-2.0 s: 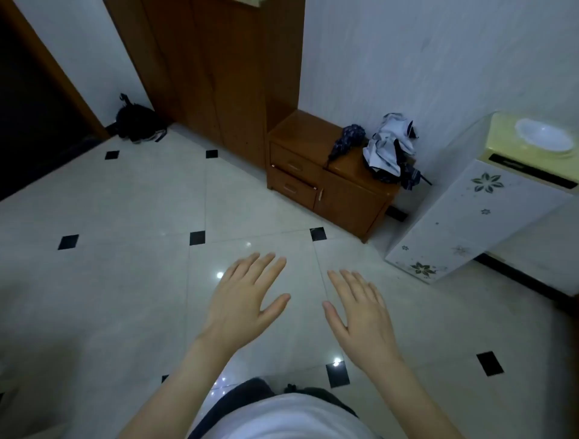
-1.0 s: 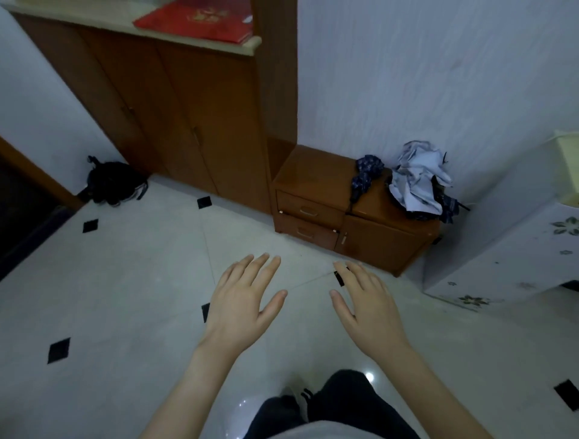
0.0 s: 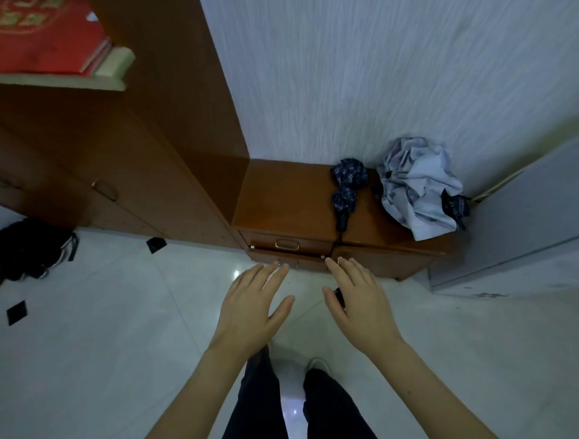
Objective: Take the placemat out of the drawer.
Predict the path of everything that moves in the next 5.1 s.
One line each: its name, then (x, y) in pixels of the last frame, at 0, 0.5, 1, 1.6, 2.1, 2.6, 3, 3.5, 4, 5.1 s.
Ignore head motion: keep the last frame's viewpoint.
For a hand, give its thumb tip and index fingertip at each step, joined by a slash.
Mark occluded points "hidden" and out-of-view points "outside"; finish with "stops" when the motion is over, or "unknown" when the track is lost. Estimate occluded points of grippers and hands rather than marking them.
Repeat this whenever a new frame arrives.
wooden drawer with white interior: (287, 243) (287, 243) (287, 243) (286, 245) (285, 243) (289, 251) (289, 249) (283, 266) (282, 271) (280, 285)
left hand: (289, 295)/(284, 271) (275, 244)/(275, 226) (282, 242)/(281, 225) (290, 256)/(292, 248) (290, 262)/(293, 252) (289, 262)/(287, 251) (288, 261)/(285, 249) (284, 284)/(279, 273) (282, 296)/(277, 288) (279, 314)/(274, 305)
right hand: (327, 286)/(329, 262) (289, 243)/(294, 229) (287, 241)/(290, 224) (290, 243)/(291, 225) stops

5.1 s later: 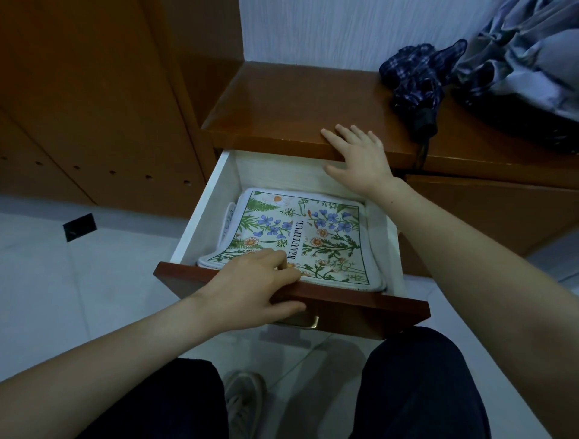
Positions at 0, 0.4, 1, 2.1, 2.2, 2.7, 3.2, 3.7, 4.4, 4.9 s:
wooden drawer with white interior: (294, 258) (299, 242) stops
white floral BEAUTIFUL placemats: (297, 240) (297, 240) (292, 231) (293, 214) (292, 216) (290, 213) (288, 195) (292, 158) (281, 176) (275, 198)
left hand: (305, 303)/(288, 285) (298, 266)/(298, 261) (300, 243)/(295, 254) (295, 256)/(288, 265) (295, 265)/(290, 269) (274, 263)/(279, 254) (262, 208)/(271, 213) (246, 172)/(246, 174) (218, 180)/(230, 164) (202, 221)/(220, 190)
right hand: (325, 162)/(326, 128) (299, 244)/(289, 227) (304, 255)/(323, 264) (302, 276)/(299, 268) (300, 273)/(296, 271) (301, 267)/(294, 266) (291, 260)/(275, 237) (299, 226)/(287, 190) (344, 237)/(346, 237) (334, 261)/(335, 232)

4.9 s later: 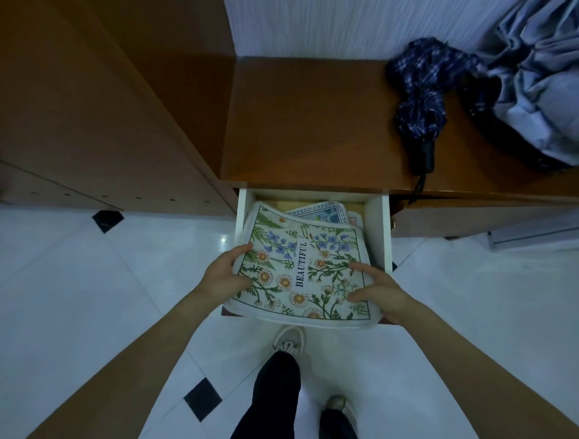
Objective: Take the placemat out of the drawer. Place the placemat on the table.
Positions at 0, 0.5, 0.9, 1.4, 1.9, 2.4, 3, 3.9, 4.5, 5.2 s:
white floral BEAUTIFUL placemats: (301, 265) (333, 288) hidden hidden hidden hidden hidden hidden hidden hidden
left hand: (249, 283)/(253, 246) (243, 364)/(234, 298) unknown
right hand: (346, 303)/(345, 267) (437, 363)/(432, 276) unknown

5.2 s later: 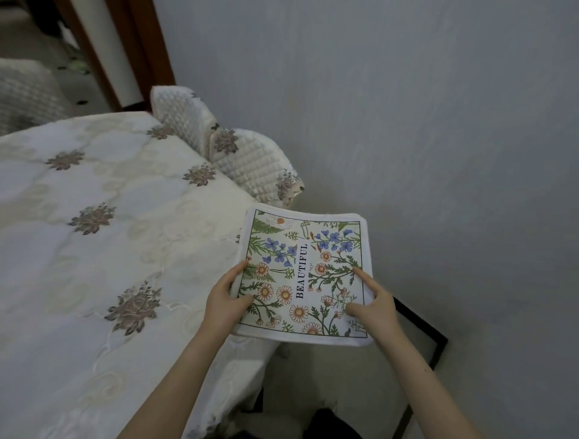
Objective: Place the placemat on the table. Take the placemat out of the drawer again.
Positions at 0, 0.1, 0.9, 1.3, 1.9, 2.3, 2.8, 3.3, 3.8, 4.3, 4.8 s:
white floral BEAUTIFUL placemats: (302, 272) (303, 262) (249, 252) (249, 255) (246, 254) (246, 254) (246, 254) hidden hidden hidden hidden
left hand: (249, 298)/(249, 260) (256, 292)/(251, 256) (236, 292)/(204, 282) (239, 293)/(211, 299) (259, 260)/(236, 257) (332, 382)/(302, 393) outside outside unknown
right hand: (347, 310)/(352, 269) (352, 289)/(350, 251) (292, 245)/(277, 224) (287, 250)/(286, 228) (276, 220)/(256, 213) (303, 305)/(277, 315) outside outside unknown

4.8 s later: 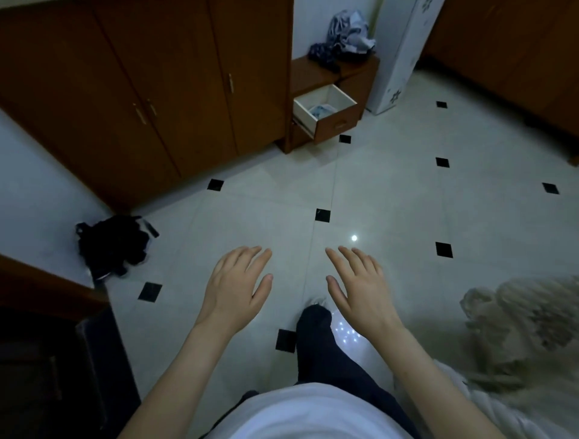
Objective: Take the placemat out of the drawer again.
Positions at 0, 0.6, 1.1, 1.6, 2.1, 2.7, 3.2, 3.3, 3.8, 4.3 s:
left hand: (266, 273)/(265, 256) (325, 122)/(321, 121) (325, 61)/(322, 64) (347, 39)/(343, 42) (371, 18)/(363, 24) (350, 42)/(344, 46) (328, 94)/(323, 95) (326, 99)/(321, 100) (331, 117)/(330, 119) (336, 112)/(333, 118)
right hand: (333, 276)/(333, 255) (369, 128)/(367, 122) (361, 70)/(361, 69) (379, 41)/(378, 42) (396, 13)/(390, 15) (365, 38)/(359, 40) (337, 88)/(332, 88) (334, 96)/(329, 95) (337, 115)/(329, 117) (336, 114)/(331, 114)

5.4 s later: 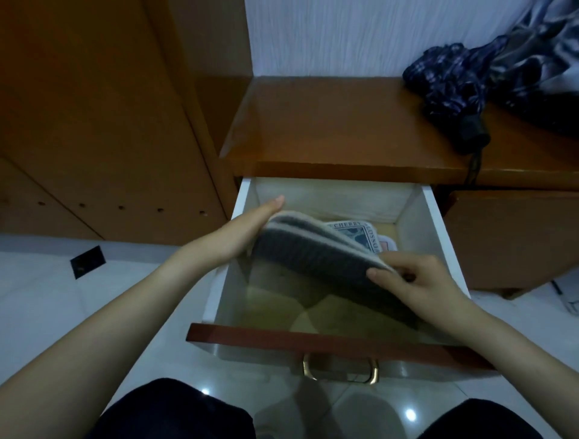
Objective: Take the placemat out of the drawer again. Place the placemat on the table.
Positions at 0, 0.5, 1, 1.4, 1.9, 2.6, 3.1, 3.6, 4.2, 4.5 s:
blue floral placemats with lettered border: (327, 255) (332, 244) (327, 250) (321, 240) (325, 178) hidden hidden hidden hidden hidden
left hand: (285, 196)/(302, 233) (285, 187)/(282, 208) (294, 237)/(293, 239) (282, 251)/(284, 234) (248, 176)/(257, 138) unknown
right hand: (369, 271)/(362, 277) (376, 261)/(371, 267) (356, 284)/(347, 283) (347, 287)/(337, 274) (427, 218)/(377, 213) unknown

